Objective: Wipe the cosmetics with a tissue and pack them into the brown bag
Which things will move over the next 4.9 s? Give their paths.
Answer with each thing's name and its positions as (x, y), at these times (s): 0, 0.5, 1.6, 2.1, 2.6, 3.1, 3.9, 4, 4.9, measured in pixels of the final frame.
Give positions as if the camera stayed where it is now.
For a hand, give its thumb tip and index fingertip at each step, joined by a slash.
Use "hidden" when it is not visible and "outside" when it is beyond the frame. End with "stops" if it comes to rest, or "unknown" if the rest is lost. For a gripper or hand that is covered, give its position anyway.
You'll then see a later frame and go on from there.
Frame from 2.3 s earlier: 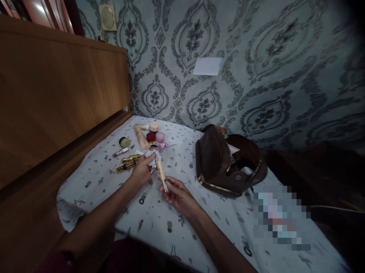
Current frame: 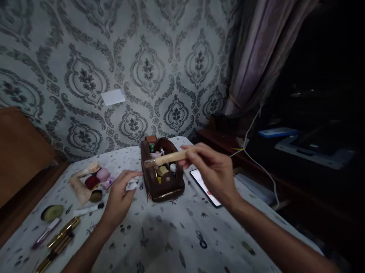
slim beige cosmetic tube: (168, 159) (175, 132) (152, 147) hidden hidden hidden hidden hidden hidden
white tissue: (125, 186) (151, 159) (137, 172) (129, 190) (126, 202) (126, 203) (123, 205) (121, 204) (120, 206)
right hand: (185, 152)/(178, 150) (180, 125)/(176, 129) (154, 145)/(154, 150) (155, 147)/(152, 150) (156, 148)/(153, 153) (156, 148)/(148, 148) (157, 142)/(152, 144) (156, 141)/(151, 141) (152, 140)/(149, 141)

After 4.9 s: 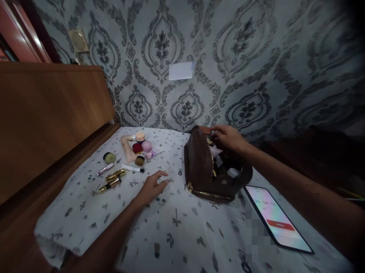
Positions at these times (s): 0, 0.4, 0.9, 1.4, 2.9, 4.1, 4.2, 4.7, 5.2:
white tissue: (162, 181) (143, 168) hidden hidden (128, 181) (146, 188) (147, 185) (150, 194) (132, 181)
white tube with black cap: (133, 168) (133, 168) (133, 168) (131, 164) (143, 182) (144, 177) (146, 175) (153, 183) (152, 180)
left hand: (168, 181)/(168, 178) (145, 170)/(150, 164) (139, 178)/(143, 173) (138, 175)/(142, 173) (140, 176)/(138, 182) (149, 176)/(148, 171) (158, 184)/(153, 176) (144, 194)/(152, 189) (144, 182)/(142, 180)
right hand: (214, 131)/(208, 131) (172, 163)/(165, 162) (152, 185)/(150, 184) (151, 188)/(148, 186) (147, 190)/(145, 183) (147, 193)/(147, 194) (149, 192)/(147, 191) (153, 184)/(153, 181) (161, 177)/(160, 179)

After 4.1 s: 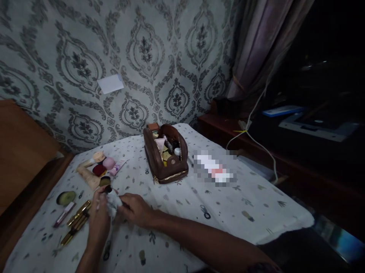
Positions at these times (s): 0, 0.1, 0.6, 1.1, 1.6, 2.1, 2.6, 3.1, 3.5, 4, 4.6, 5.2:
white tissue: (112, 205) (112, 202) (122, 209) (96, 207) (92, 217) (113, 213) (122, 214) (130, 215) (112, 213) (121, 213) (104, 218) (123, 220)
white tube with black cap: (113, 196) (114, 193) (113, 201) (101, 203) (83, 214) (89, 202) (120, 208) (116, 212) (116, 213) (117, 215) (114, 217) (113, 221)
left hand: (110, 193)/(111, 187) (121, 195)/(118, 189) (116, 212)/(122, 201) (108, 201)/(107, 200) (72, 204)/(97, 200) (109, 200)/(112, 192) unknown
right hand: (117, 209)/(118, 210) (120, 207)/(118, 207) (117, 198)/(118, 195) (122, 186)/(125, 189) (112, 203)/(116, 208) (111, 203)/(119, 206) (130, 208)/(130, 205) (134, 209)/(133, 208) (134, 210)/(134, 210) (133, 214)/(133, 211) (132, 214)/(131, 213) (132, 215)/(128, 217)

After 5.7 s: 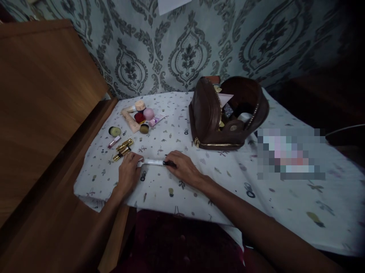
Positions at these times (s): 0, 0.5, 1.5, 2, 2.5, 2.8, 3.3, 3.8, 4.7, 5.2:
white tissue: (140, 163) (163, 166) (137, 164) (157, 163) (199, 146) (230, 131) (231, 93) (222, 98) stops
white tube with black cap: (155, 162) (159, 162) (153, 163) (154, 146) (210, 135) (256, 112) (356, 21) (289, 53) (263, 47) (227, 70)
left hand: (136, 165)/(143, 160) (155, 169)/(164, 163) (138, 162)/(142, 161) (163, 151)/(163, 149) (202, 145)/(204, 148) (230, 129)/(243, 125) (242, 90)/(236, 87) (231, 96)/(225, 92) (228, 95)/(226, 93) (225, 96)/(224, 93)
right hand: (168, 165)/(165, 165) (166, 166)/(165, 165) (167, 163)/(164, 163) (165, 158)/(166, 159) (222, 128)/(214, 124) (289, 97)/(281, 104) outside (301, 36)/(303, 43) (280, 30)/(272, 37) (234, 64)/(228, 67)

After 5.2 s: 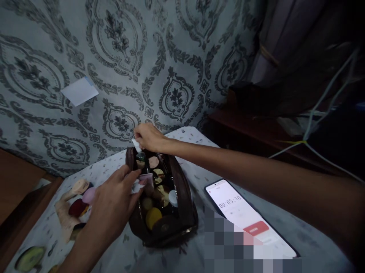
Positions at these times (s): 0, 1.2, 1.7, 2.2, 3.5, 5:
white tissue: (137, 186) (140, 185) (116, 185) hidden hidden (106, 208)
left hand: (138, 181)/(141, 172) (135, 185)/(141, 172) (124, 179)/(126, 177) (110, 187)/(118, 175) (114, 190)/(122, 174) (114, 200)/(117, 183)
right hand: (141, 140)/(137, 144) (142, 144)/(140, 148) (140, 140)/(140, 143) (131, 146)/(135, 144) (137, 159)/(136, 162) (137, 147)/(143, 152)

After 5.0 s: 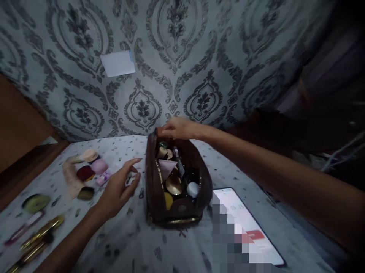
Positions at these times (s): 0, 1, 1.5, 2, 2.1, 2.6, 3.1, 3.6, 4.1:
white tissue: (131, 178) (88, 157) (72, 149) (87, 269) outside (92, 249) (88, 226) (84, 245) (76, 270)
round peach and blue jar: (90, 156) (90, 156) (87, 150) (110, 244) (111, 237) (93, 270) (105, 239) (101, 256) (103, 265)
left hand: (140, 174)/(142, 160) (86, 152)/(88, 144) (81, 147)/(84, 142) (91, 228)/(107, 223) (81, 233)/(97, 227) (99, 242)/(117, 231) (85, 221)/(100, 205) (85, 240)/(96, 232) (83, 270)/(90, 252)
right hand: (167, 134)/(170, 140) (86, 266)/(80, 261) (97, 235)/(102, 223) outside/(105, 220) (88, 261)/(108, 223) outside/(91, 247) (101, 240)/(102, 222) outside/(97, 237) outside/(102, 235)

